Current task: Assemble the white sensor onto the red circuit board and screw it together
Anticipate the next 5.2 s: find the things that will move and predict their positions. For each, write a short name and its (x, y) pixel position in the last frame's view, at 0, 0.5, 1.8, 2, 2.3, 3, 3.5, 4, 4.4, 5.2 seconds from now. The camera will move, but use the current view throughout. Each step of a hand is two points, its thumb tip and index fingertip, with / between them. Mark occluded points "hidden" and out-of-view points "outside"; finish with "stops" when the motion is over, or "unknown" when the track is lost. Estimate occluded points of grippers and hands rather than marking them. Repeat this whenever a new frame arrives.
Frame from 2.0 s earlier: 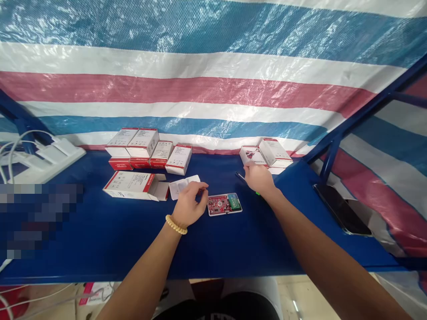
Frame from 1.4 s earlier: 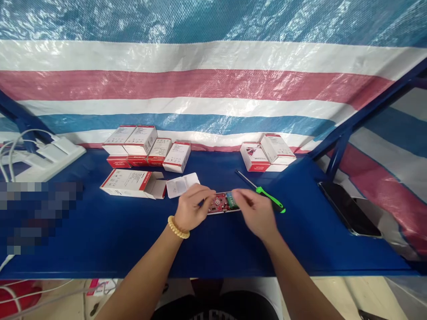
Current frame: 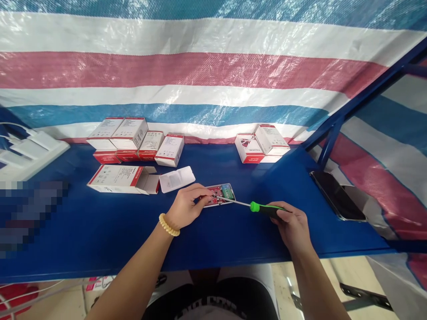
green and black screwdriver: (256, 207) (255, 208) (257, 206) (257, 205) (259, 205) (278, 195) (268, 190) stops
white sensor cover: (177, 179) (177, 179) (177, 179) (177, 179) (177, 179) (177, 179) (181, 177) (178, 177) (214, 194) (236, 187)
left hand: (210, 196)/(214, 196) (210, 194)/(212, 194) (213, 193)/(215, 198) (214, 193)/(216, 198) (216, 195)/(219, 198) (212, 200)/(211, 184) (179, 179)/(179, 173) (180, 182)/(181, 179) (211, 205)/(216, 195) (191, 175)/(194, 180)
right hand: (275, 210)/(268, 207) (275, 210)/(267, 207) (275, 205)/(269, 204) (275, 204)/(269, 204) (277, 204)/(273, 198) (300, 201)/(298, 195) (273, 204)/(281, 200) (266, 199)/(275, 192) (224, 224)/(221, 204) (233, 196)/(247, 180)

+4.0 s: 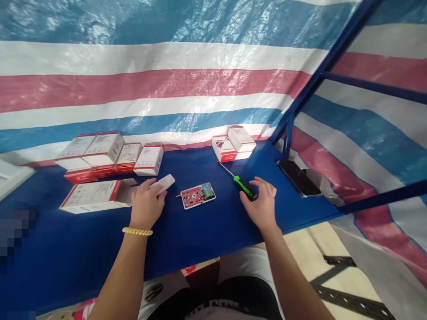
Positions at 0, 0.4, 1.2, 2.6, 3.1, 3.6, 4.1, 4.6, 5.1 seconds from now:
white sensor cover: (161, 185) (196, 195) (216, 186) (216, 182) (217, 181) (210, 187) (200, 194) stops
left hand: (163, 190)/(164, 186) (193, 204)/(196, 195) (171, 180)/(176, 185) (176, 184)/(178, 189) (175, 183)/(178, 188) (177, 183)/(179, 188) (171, 179)/(176, 183) (171, 188)/(178, 182) (170, 185)/(176, 181)
right hand: (243, 191)/(249, 184) (207, 220)/(198, 200) (214, 194)/(223, 177) (212, 192)/(222, 175) (212, 192)/(222, 175) (209, 199)/(215, 178) (202, 203)/(198, 180) (201, 204)/(197, 184) (204, 205)/(197, 184)

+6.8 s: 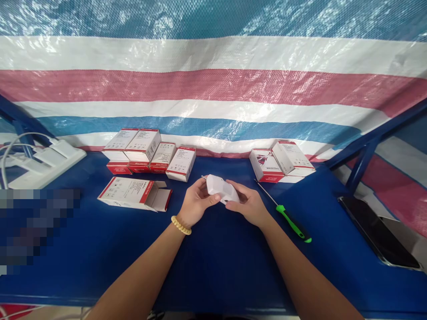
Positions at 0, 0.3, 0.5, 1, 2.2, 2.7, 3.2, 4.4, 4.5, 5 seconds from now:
green and black screwdriver: (282, 211) (282, 211) (282, 211) (282, 211) (282, 211) (280, 211) (281, 181) (265, 185) stops
white sensor cover: (222, 188) (219, 189) (220, 188) (217, 188) (221, 203) (205, 187) (206, 185) (208, 191) stops
left hand: (221, 195)/(218, 179) (218, 195)/(214, 179) (218, 194)/(214, 179) (215, 187)/(205, 172) (221, 210)/(224, 192) (219, 198)/(200, 177) (214, 192)/(203, 176) (209, 193)/(210, 189) stops
right hand: (225, 205)/(224, 181) (223, 205)/(223, 180) (224, 204)/(223, 179) (224, 200)/(221, 180) (228, 209)/(231, 203) (281, 219)/(287, 217) (290, 187)/(283, 180) (286, 174)/(288, 176) stops

